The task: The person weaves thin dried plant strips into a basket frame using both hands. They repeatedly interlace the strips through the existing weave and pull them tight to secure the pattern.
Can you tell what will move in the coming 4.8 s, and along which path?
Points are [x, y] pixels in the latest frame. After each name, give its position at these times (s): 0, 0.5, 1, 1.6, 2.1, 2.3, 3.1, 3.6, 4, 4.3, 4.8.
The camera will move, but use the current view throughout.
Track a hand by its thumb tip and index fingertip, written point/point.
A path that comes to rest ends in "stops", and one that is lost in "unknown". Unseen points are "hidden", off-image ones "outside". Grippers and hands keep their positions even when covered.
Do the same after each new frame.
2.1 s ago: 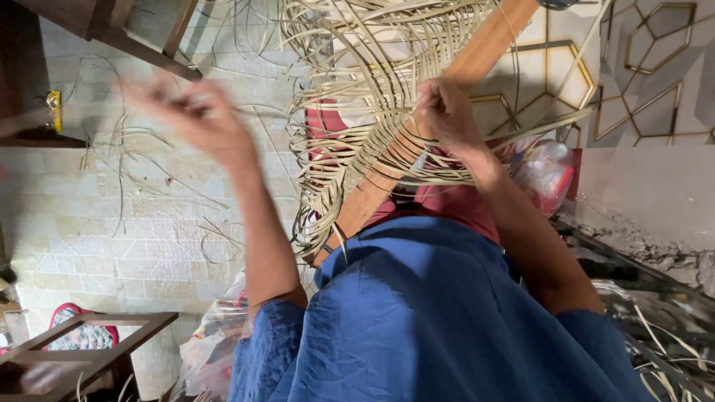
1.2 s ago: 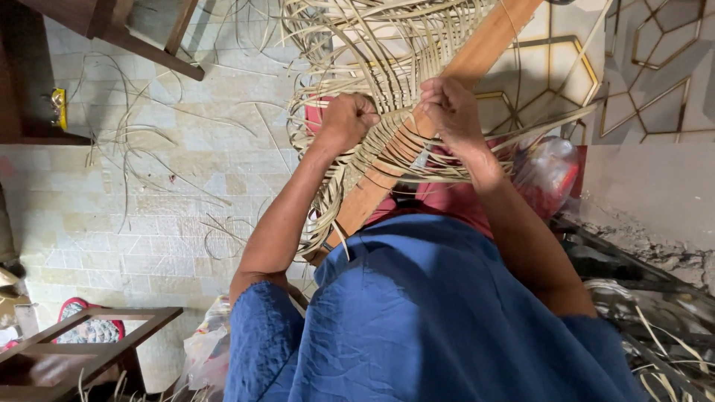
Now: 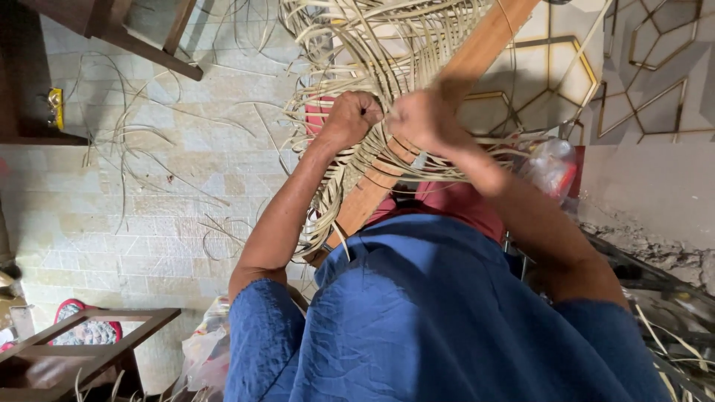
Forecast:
left hand: [382, 117]/[381, 118] [382, 113]/[383, 115] [377, 119]/[370, 126] [384, 117]/[376, 125] [386, 113]/[378, 119] [385, 116]/[377, 117] [396, 116]/[379, 123] [393, 115]/[379, 120] [388, 117]/[380, 122] [391, 116]/[378, 119] [400, 112]/[392, 119]
right hand: [388, 124]/[399, 125] [389, 128]/[390, 132] [391, 92]/[390, 93] [388, 131]/[400, 127] [393, 130]/[397, 132] [395, 107]/[394, 106] [391, 113]/[407, 113] [397, 132]/[402, 134] [406, 101]/[398, 96] [407, 83]/[408, 78] [400, 119]/[418, 120]

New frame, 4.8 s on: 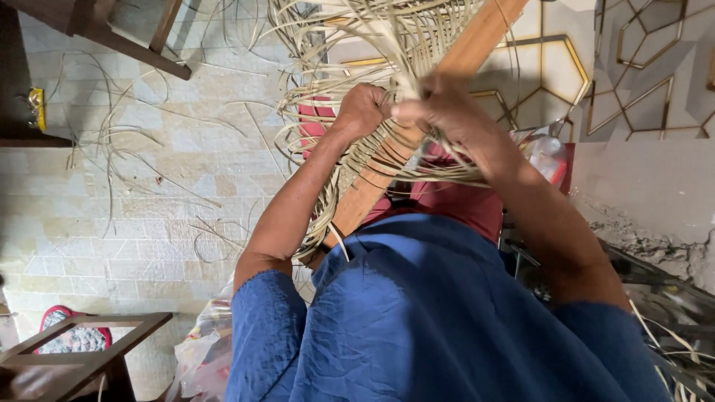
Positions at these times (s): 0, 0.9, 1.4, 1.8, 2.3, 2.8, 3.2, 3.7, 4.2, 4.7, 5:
left hand: [395, 111]/[387, 118] [399, 111]/[393, 113] [398, 104]/[387, 100] [401, 105]/[387, 109] [404, 106]/[400, 110] [404, 107]/[403, 108] [408, 106]/[409, 98] outside outside [393, 84]/[379, 101] [384, 78]/[372, 86]
right hand: [397, 118]/[416, 119] [413, 107]/[425, 115] [413, 85]/[415, 88] [402, 87]/[410, 77] [442, 109]/[459, 93] [490, 120]/[509, 87] [428, 158]/[445, 144] [439, 169]/[444, 174] [487, 159]/[495, 155] [412, 95]/[406, 96] [401, 96]/[403, 97]

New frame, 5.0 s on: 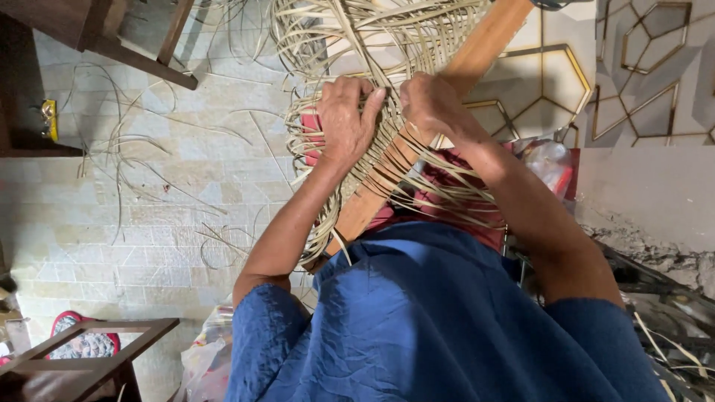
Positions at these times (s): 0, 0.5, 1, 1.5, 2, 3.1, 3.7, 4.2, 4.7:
left hand: [383, 93]/[371, 100] [415, 107]/[408, 95] [157, 83]/[114, 111] [404, 97]/[404, 105] [372, 121]/[373, 129] [381, 121]/[380, 126] [384, 119]/[379, 122] [381, 123]/[368, 125] [382, 118]/[375, 124]
right hand: [401, 108]/[404, 108] [414, 114]/[430, 122] [424, 112]/[422, 109] [422, 108]/[421, 95] [424, 103]/[420, 93] [381, 127]/[388, 134] [384, 132]/[387, 143] [395, 87]/[383, 81] [386, 123]/[393, 125]

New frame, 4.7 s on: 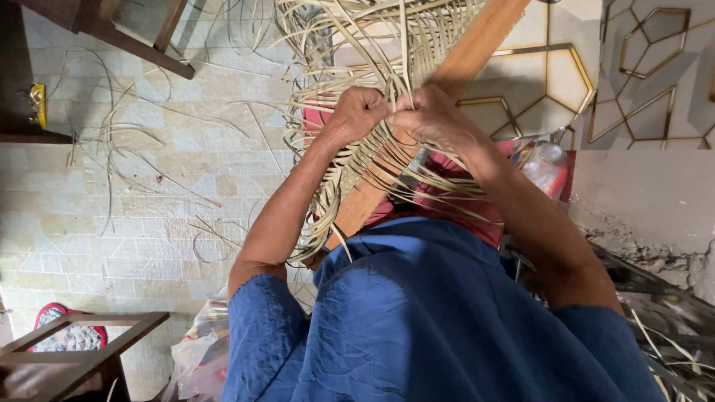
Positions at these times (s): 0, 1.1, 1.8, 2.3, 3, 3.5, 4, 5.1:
left hand: [387, 112]/[379, 118] [387, 116]/[379, 119] [394, 111]/[382, 116] [396, 109]/[394, 112] [396, 111]/[391, 116] [399, 104]/[382, 113] [401, 111]/[394, 113] [407, 110]/[397, 113]
right hand: [392, 116]/[398, 118] [405, 75]/[395, 70] [394, 121]/[409, 114] [404, 123]/[409, 128] [409, 70]/[405, 63] [406, 118]/[419, 117] [430, 128]/[448, 131] [419, 97]/[423, 94]

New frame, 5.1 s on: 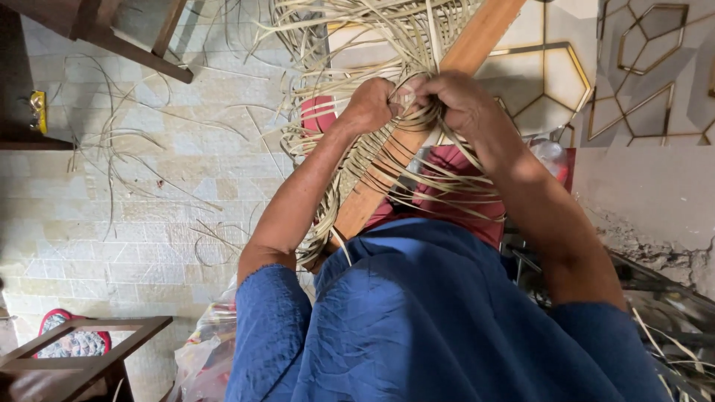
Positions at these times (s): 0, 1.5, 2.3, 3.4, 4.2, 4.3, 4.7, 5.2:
left hand: [403, 111]/[394, 114] [406, 104]/[399, 105] [405, 108]/[402, 100] [340, 30]/[319, 42] [396, 116]/[379, 123] [396, 117]/[380, 124] [408, 104]/[402, 104] [203, 71]/[202, 92]
right hand: [414, 98]/[419, 95] [466, 112]/[516, 74] [414, 152]/[437, 130] [465, 131]/[463, 137] [417, 91]/[418, 107] [417, 97]/[416, 108] [420, 94]/[425, 92] [424, 94]/[428, 97]

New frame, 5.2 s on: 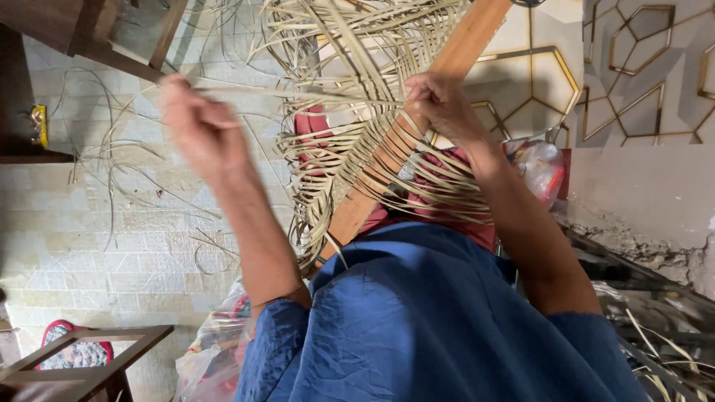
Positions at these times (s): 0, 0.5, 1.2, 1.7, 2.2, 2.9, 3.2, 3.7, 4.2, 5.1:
left hand: [188, 85]/[188, 106] [392, 95]/[385, 112] [367, 120]/[365, 126] [353, 115]/[364, 127] [370, 119]/[372, 122] [373, 116]/[372, 117] [374, 116]/[373, 118] [365, 119]/[357, 126] [376, 117]/[366, 123] [374, 114]/[364, 119]
right hand: [411, 100]/[415, 103] [412, 101]/[408, 86] [411, 96]/[407, 87] [372, 88]/[377, 94] [361, 134]/[375, 140] [373, 131]/[379, 142] [375, 132]/[381, 133] [385, 82]/[383, 86] [371, 123]/[378, 124] [384, 104]/[388, 104]

